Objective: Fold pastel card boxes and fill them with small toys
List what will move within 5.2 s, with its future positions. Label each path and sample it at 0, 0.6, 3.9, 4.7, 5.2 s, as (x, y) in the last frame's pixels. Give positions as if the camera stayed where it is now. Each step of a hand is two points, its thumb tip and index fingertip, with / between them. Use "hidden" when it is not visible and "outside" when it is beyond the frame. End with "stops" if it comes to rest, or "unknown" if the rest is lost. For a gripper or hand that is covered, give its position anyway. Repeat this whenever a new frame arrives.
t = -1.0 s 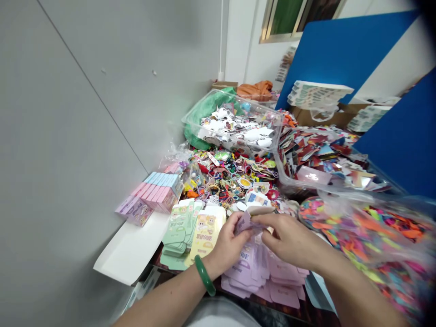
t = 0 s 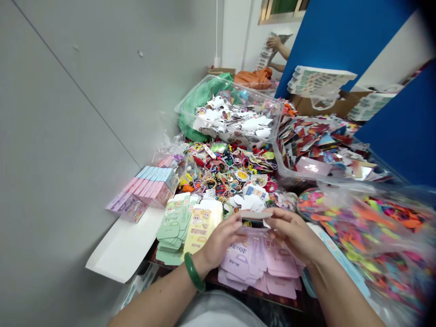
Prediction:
purple card box: (255, 224) (254, 217) (137, 211) stops
purple card box: (241, 257) (241, 257) (241, 257) (246, 246) (248, 244)
right hand: (262, 219)/(258, 218) (261, 216)/(258, 211) (253, 231)/(262, 210) (256, 228)/(256, 220) (259, 226)/(259, 224)

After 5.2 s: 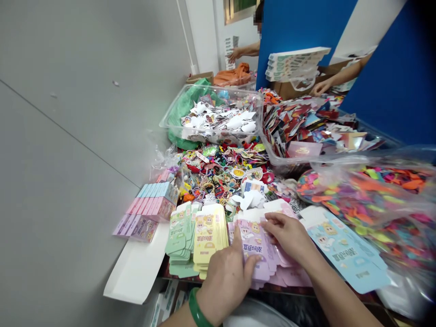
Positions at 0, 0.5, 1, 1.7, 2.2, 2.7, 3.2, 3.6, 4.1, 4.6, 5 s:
purple card box: (253, 241) (255, 237) (244, 226) (247, 237) (244, 237) (242, 238) (242, 238) (238, 225) (247, 202) (240, 206) (248, 213)
dark red card with gold print: hidden hidden hidden hidden hidden hidden hidden hidden hidden (310, 137) (272, 187)
left hand: (257, 255)/(236, 225) (251, 239)/(253, 224) (254, 229)/(259, 217) (245, 210)/(235, 210) (255, 234)/(259, 227) (257, 240)/(256, 229) (260, 237)/(257, 225) (248, 211)/(248, 208) (248, 206)/(249, 194) (240, 205)/(239, 198) (251, 215)/(247, 192)
right hand: (262, 220)/(262, 218) (269, 213)/(276, 216) (258, 209)/(255, 195) (253, 212)/(249, 203) (253, 212)/(250, 202) (252, 212)/(248, 215) (253, 208)/(252, 218) (245, 202)/(238, 194) (286, 149)/(281, 153) (317, 128)/(319, 130) (272, 175)/(265, 179)

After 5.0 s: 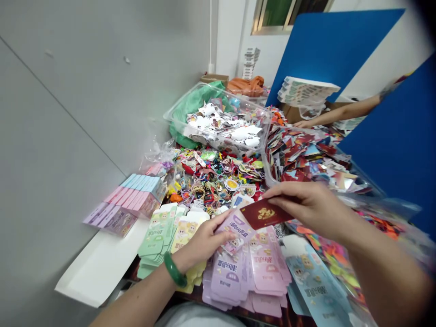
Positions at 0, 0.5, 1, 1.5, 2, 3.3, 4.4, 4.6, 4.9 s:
purple card box: (234, 231) (231, 226) (229, 221) (230, 218) (230, 220) (233, 228) stops
dark red card with gold print: (266, 213) (236, 219) (236, 219) hidden hidden hidden hidden hidden hidden
small round trinket: hidden (253, 183) (255, 183) (247, 205) (240, 213) hidden hidden hidden hidden
left hand: (237, 235)/(237, 209) (230, 233)/(231, 212) (224, 225)/(225, 216) (228, 226)/(228, 213) (231, 229)/(231, 216) (236, 226)/(235, 216) (235, 227)/(233, 217) (235, 229)/(234, 218) (233, 225)/(226, 208)
right hand: (269, 200)/(260, 203) (253, 188)/(249, 181) (261, 181)/(261, 184) (258, 207)/(254, 209) (246, 215)/(240, 213) (347, 216)/(356, 223) unknown

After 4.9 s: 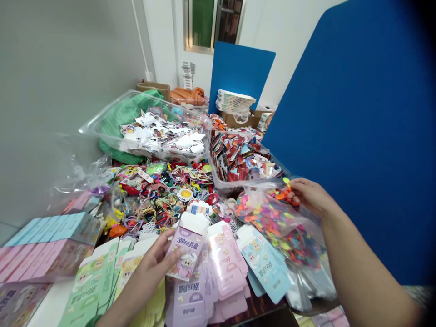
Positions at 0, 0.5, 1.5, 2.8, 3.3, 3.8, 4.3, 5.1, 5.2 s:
purple card box: (186, 249) (240, 180) (279, 165) (275, 163) (277, 167) (283, 171) (258, 162) (250, 169) (236, 174)
orange plastic toy: (287, 194) (284, 190) (296, 181) (298, 178) (286, 183) (286, 186) (262, 173) (260, 181) (246, 186)
left hand: (184, 243)/(179, 225) (239, 197)/(249, 186) (284, 174)/(288, 177) (277, 172)/(281, 173) (280, 176)/(285, 178) (283, 179)/(289, 181) (259, 169)/(264, 170) (252, 178)/(255, 180) (238, 187)/(242, 181)
right hand: (287, 185)/(290, 185) (286, 184)/(286, 178) (307, 176)/(312, 173) (308, 171)/(310, 177) (307, 182)/(305, 180) (290, 188)/(286, 188) (287, 191)/(281, 186) (253, 182)/(250, 177) (247, 186)/(242, 180)

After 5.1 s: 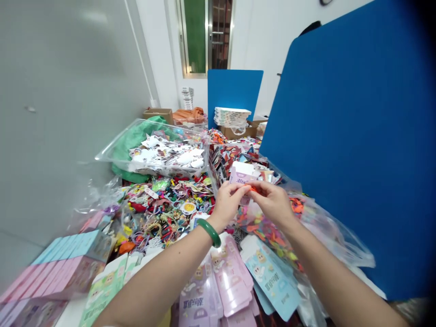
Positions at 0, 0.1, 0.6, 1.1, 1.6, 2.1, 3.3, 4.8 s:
purple card box: (243, 179) (230, 184) (176, 273) (176, 307) (177, 289) (171, 278) (145, 267) (189, 270)
dark red card with gold print: hidden hidden (178, 268) hidden hidden hidden hidden (190, 263)
orange plastic toy: (253, 189) (239, 195) (210, 250) (180, 276) hidden hidden hidden hidden
left hand: (245, 187)/(249, 189) (232, 196)/(236, 191) (171, 285)/(172, 257) (173, 306)/(179, 270) (177, 291)/(180, 258) (176, 281)/(178, 265) (140, 270)/(147, 255) (190, 274)/(190, 253)
right hand: (246, 191)/(243, 186) (240, 195)/(236, 190) (211, 250)/(211, 245) (185, 273)/(182, 283) (187, 262)/(186, 273) (165, 258)/(171, 268) (168, 215)/(176, 217) (196, 259)/(203, 254)

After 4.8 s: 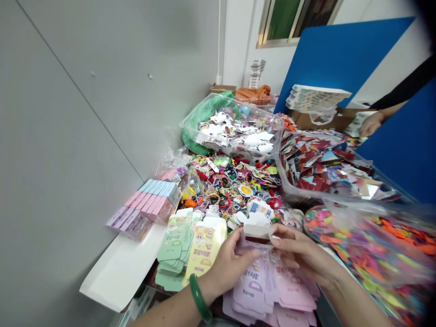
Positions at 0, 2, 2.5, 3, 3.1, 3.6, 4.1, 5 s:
purple card box: (255, 245) (253, 244) (138, 227) (132, 231) (144, 227) stops
purple card box: (253, 287) (253, 287) (253, 287) (253, 287) (253, 287) (253, 279) (260, 274) (251, 234)
left hand: (259, 250)/(255, 231) (241, 252)/(247, 245) (135, 233)/(139, 226) (143, 226)/(140, 224) (158, 229)/(163, 223) (249, 278)/(236, 260) (255, 274)/(243, 246) (271, 230)/(263, 220)

